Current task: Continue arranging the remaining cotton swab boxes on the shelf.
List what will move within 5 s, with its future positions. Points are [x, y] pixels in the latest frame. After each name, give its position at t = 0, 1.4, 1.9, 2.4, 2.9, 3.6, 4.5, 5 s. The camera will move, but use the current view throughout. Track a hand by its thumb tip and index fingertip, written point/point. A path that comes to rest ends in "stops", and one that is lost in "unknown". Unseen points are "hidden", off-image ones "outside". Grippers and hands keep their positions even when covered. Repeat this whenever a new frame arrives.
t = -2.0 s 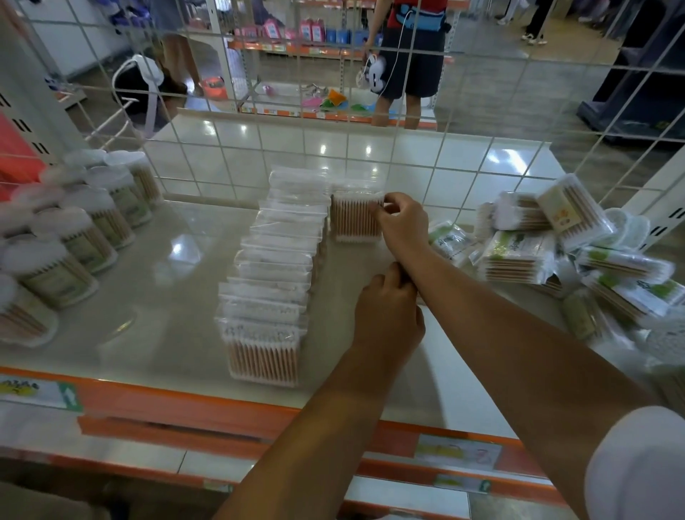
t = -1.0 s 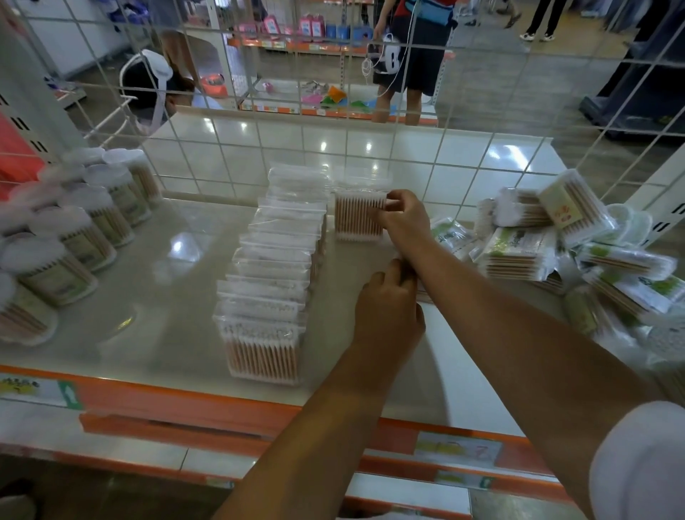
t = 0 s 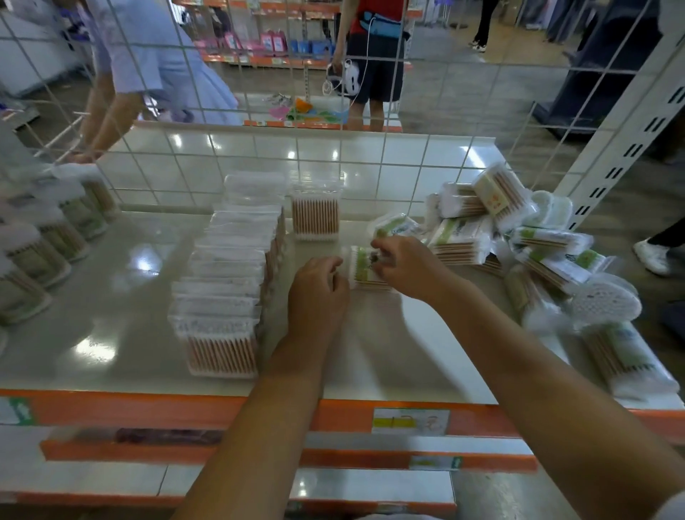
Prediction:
flat cotton swab pack with green label: [368, 267] [379, 280] [380, 273] [387, 289] [383, 290] [394, 274] [384, 269] [369, 227]
left hand: [338, 270]/[338, 255] [364, 276]/[372, 269] [367, 275]/[369, 257] [361, 279]/[368, 263] [357, 279]/[356, 261] [369, 276]/[379, 259] [352, 269]/[368, 250] [356, 280]/[339, 246]
right hand: [374, 262]/[370, 245] [386, 278]/[383, 274] [392, 290]/[386, 284] [413, 289]/[412, 272] [405, 294]/[405, 274] [397, 291]/[409, 269] [403, 272]/[431, 210] [378, 232]/[394, 195]

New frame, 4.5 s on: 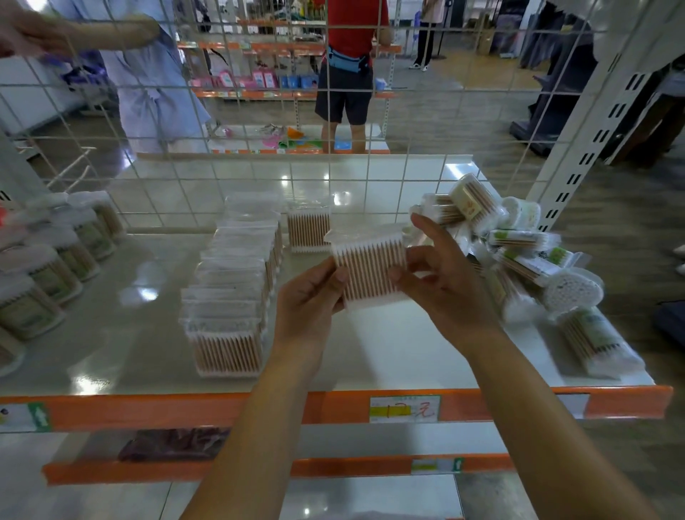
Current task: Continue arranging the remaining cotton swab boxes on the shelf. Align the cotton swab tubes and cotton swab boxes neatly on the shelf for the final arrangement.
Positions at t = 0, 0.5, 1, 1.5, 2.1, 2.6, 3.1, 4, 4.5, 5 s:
flat cotton swab pack with green label: [370, 267] [357, 235] [311, 232] [306, 237] stops
cotton swab tube with yellow label: [477, 204] [477, 204] [477, 204] [477, 204] [477, 204] [477, 204] [477, 204] [481, 207] [484, 208] [450, 213]
left hand: [343, 270]/[355, 251] [348, 284]/[331, 254] [346, 306]/[358, 294] [345, 301]/[357, 301] [344, 307]/[355, 304] [345, 303]/[352, 286] [418, 272]/[424, 252] [474, 227]/[496, 187] [467, 231]/[469, 189] [467, 228]/[441, 186]
right hand: [387, 270]/[408, 214] [365, 238]/[378, 205] [325, 235]/[333, 203] [326, 241]/[334, 206] [326, 239]/[333, 208] [360, 238]/[361, 212] [451, 235]/[445, 219] [520, 230]/[510, 208] [523, 237]/[515, 215] [478, 261]/[479, 225]

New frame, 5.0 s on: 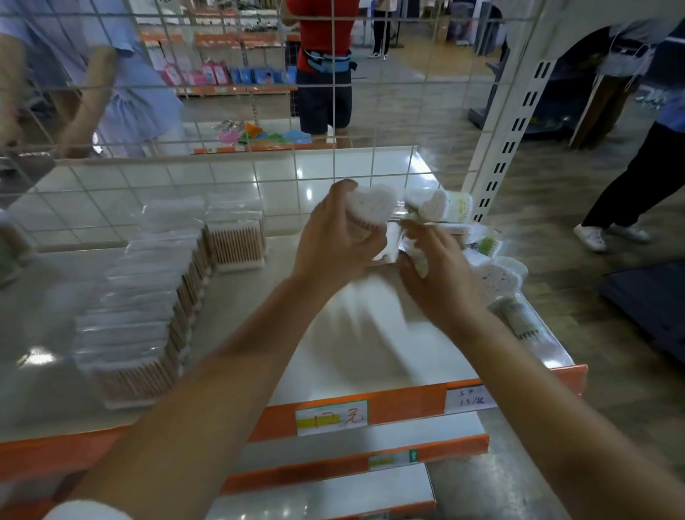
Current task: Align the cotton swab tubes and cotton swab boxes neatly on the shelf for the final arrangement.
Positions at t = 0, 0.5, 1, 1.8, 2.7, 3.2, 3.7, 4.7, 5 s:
cotton swab tube with yellow label: [369, 212] [332, 265] [305, 287] [147, 260] outside [17, 266] [28, 245] [32, 234] [17, 233]
left hand: [386, 226]/[359, 184] [345, 245]/[323, 229] [295, 313]/[291, 247] [135, 294]/[107, 250] outside outside outside outside outside
right hand: [403, 258]/[402, 222] [321, 295]/[350, 239] [304, 335]/[338, 261] [141, 315]/[170, 201] outside outside/[28, 244] [18, 266]/[38, 221] [27, 253]/[41, 212] outside/[35, 207]

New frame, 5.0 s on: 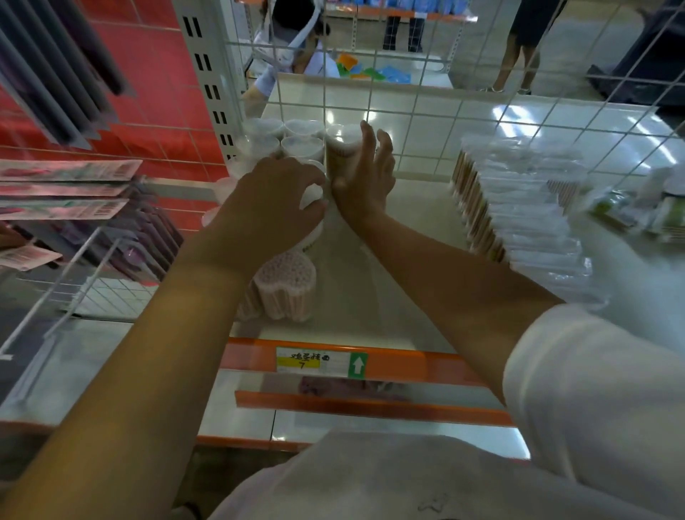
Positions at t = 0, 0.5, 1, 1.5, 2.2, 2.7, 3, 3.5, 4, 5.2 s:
left hand: [337, 201]/[331, 193] [382, 214]/[380, 181] [545, 225]/[536, 192] outside outside outside outside outside outside outside
right hand: [326, 165]/[364, 126] [392, 209]/[377, 183] [578, 235]/[557, 203] outside outside outside outside outside outside outside

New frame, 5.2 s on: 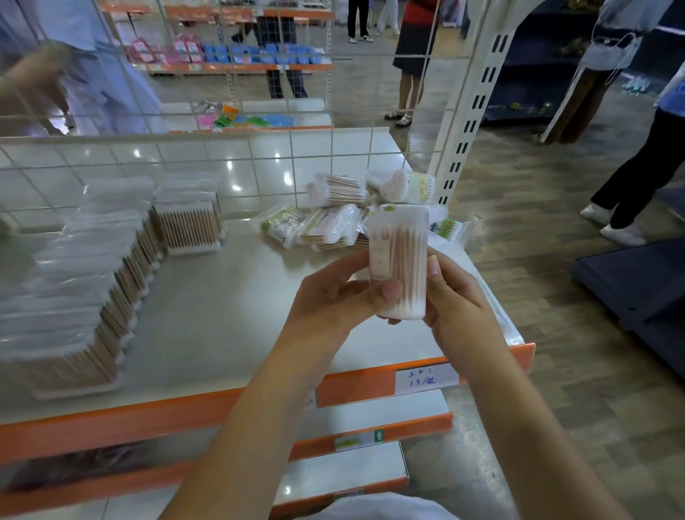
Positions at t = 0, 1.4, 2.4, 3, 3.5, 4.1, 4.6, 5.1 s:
heart-shaped cotton swab tube: [398, 263] [263, 235] outside outside outside outside outside outside
left hand: [405, 288]/[405, 253] [219, 268]/[216, 208] outside outside outside outside outside outside
right hand: [426, 249]/[389, 244] [251, 281]/[277, 185] outside outside outside outside outside outside

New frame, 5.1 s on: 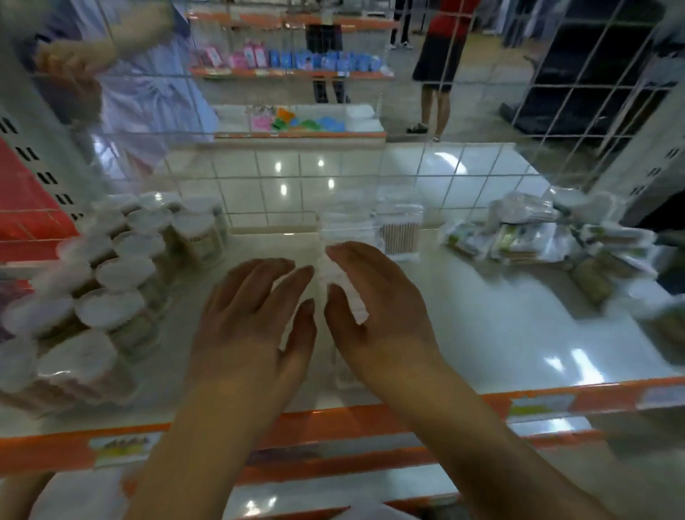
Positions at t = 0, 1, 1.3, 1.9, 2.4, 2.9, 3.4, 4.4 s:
cotton swab tube with barcode label: outside outside outside outside outside outside outside [655, 288]
left hand: [302, 300]/[297, 267] [648, 307]/[626, 295] outside/[673, 326] outside/[674, 343] outside outside outside [572, 326]/[549, 262]
right hand: [333, 284]/[330, 248] [672, 295]/[656, 275] outside outside outside outside outside [601, 307]/[661, 254]

